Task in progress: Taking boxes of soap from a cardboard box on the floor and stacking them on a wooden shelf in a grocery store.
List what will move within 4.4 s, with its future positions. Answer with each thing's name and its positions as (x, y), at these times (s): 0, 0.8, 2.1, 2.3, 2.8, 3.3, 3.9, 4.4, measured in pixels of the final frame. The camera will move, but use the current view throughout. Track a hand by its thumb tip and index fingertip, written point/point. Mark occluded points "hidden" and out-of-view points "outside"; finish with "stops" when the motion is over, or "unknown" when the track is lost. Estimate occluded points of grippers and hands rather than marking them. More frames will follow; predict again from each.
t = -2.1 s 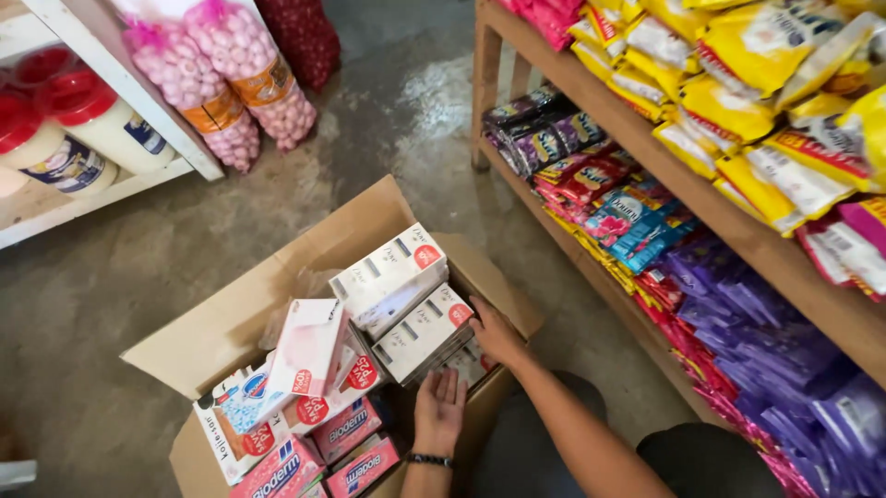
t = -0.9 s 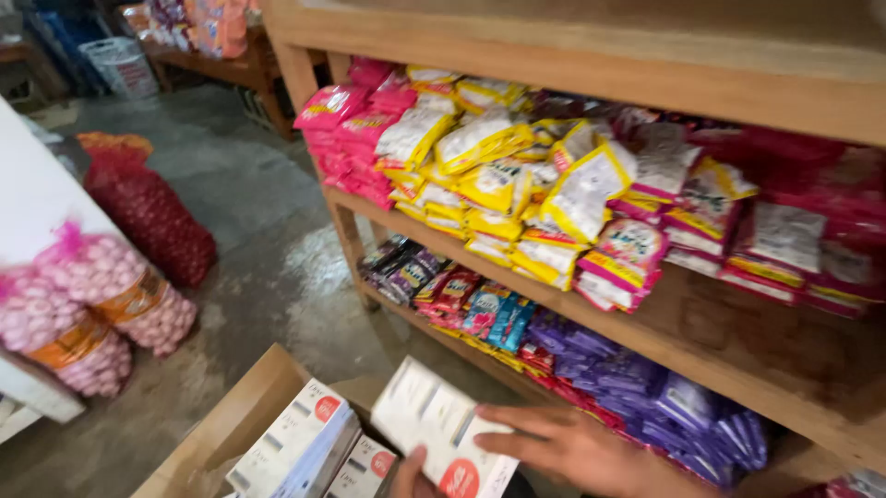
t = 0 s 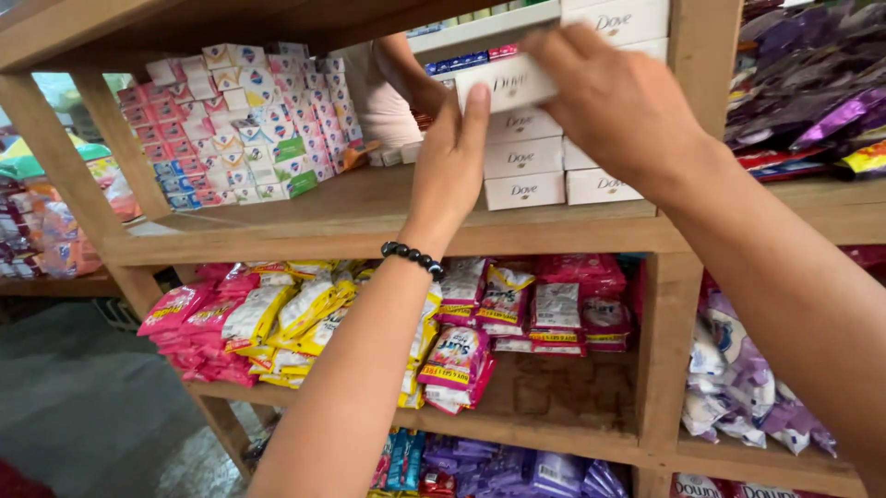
left hand: (479, 89)/(473, 62) (488, 99)/(488, 102) outside outside outside outside outside outside
right hand: (545, 101)/(532, 43) (560, 111)/(550, 68) (407, 495)/(398, 478) outside outside outside outside outside

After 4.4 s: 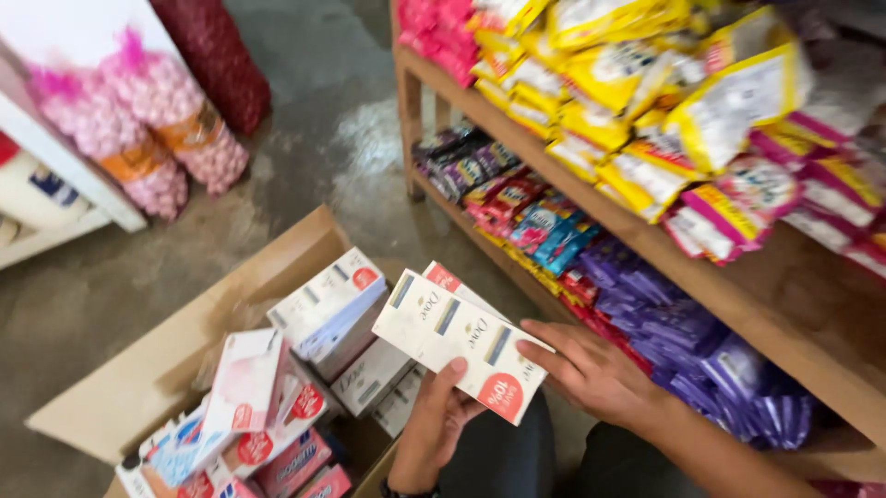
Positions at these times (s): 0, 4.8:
left hand: (453, 362)/(473, 346) (800, 333)/(790, 246)
right hand: (546, 374)/(520, 340) outside

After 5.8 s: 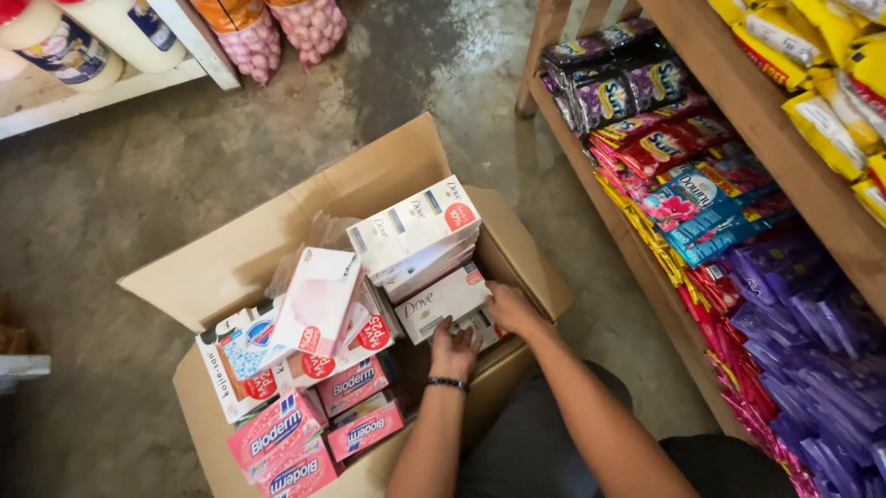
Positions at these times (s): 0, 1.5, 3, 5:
white and pink Dove soap pack: (442, 303) (525, 329) hidden hidden
left hand: (447, 318)/(453, 319) (485, 330)/(510, 336) unknown
right hand: (487, 296)/(486, 284) (565, 340)/(551, 297) unknown

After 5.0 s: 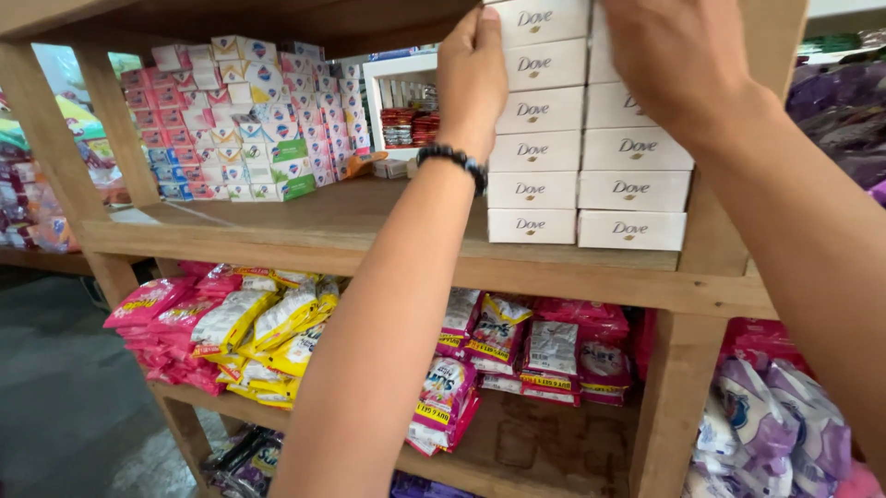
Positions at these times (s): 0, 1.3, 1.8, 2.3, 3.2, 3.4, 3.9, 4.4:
left hand: (489, 7)/(501, 3) outside outside outside outside outside outside outside
right hand: (645, 10)/(612, 5) outside outside outside outside outside outside outside

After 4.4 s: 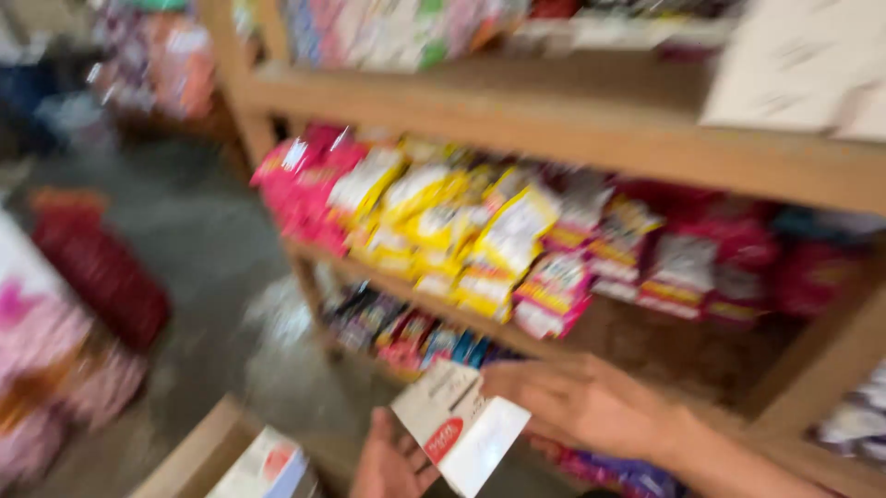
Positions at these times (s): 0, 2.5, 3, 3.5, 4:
left hand: (378, 407)/(413, 401) outside unknown

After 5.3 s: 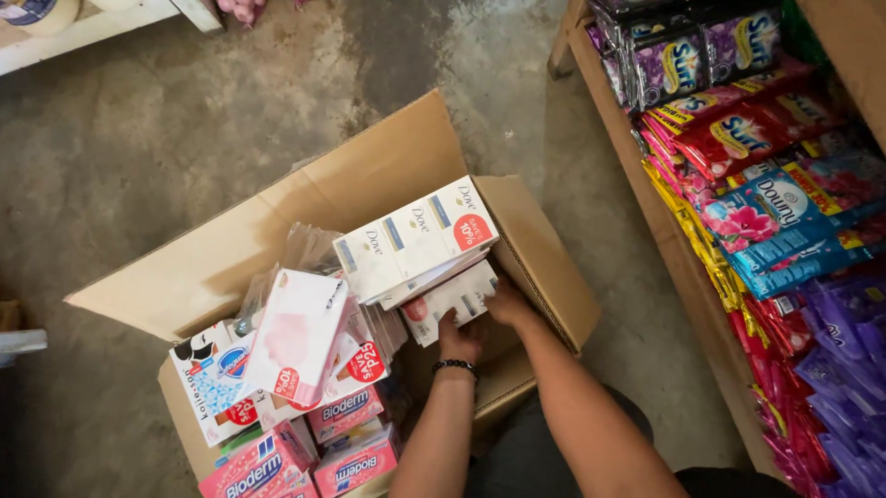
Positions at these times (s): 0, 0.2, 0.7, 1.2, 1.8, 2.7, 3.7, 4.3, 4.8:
white Dove soap multipack: (450, 302) (446, 306) (445, 309) (442, 311) (434, 305) outside hidden hidden hidden
left hand: (452, 308)/(466, 304) (448, 306)/(464, 306) (444, 309)/(459, 300) (431, 303)/(453, 297) (444, 300)/(464, 304) outside unknown
right hand: (484, 299)/(497, 277) (480, 305)/(488, 289) (480, 311)/(476, 297) (481, 298)/(484, 294) (481, 308)/(482, 294) outside unknown

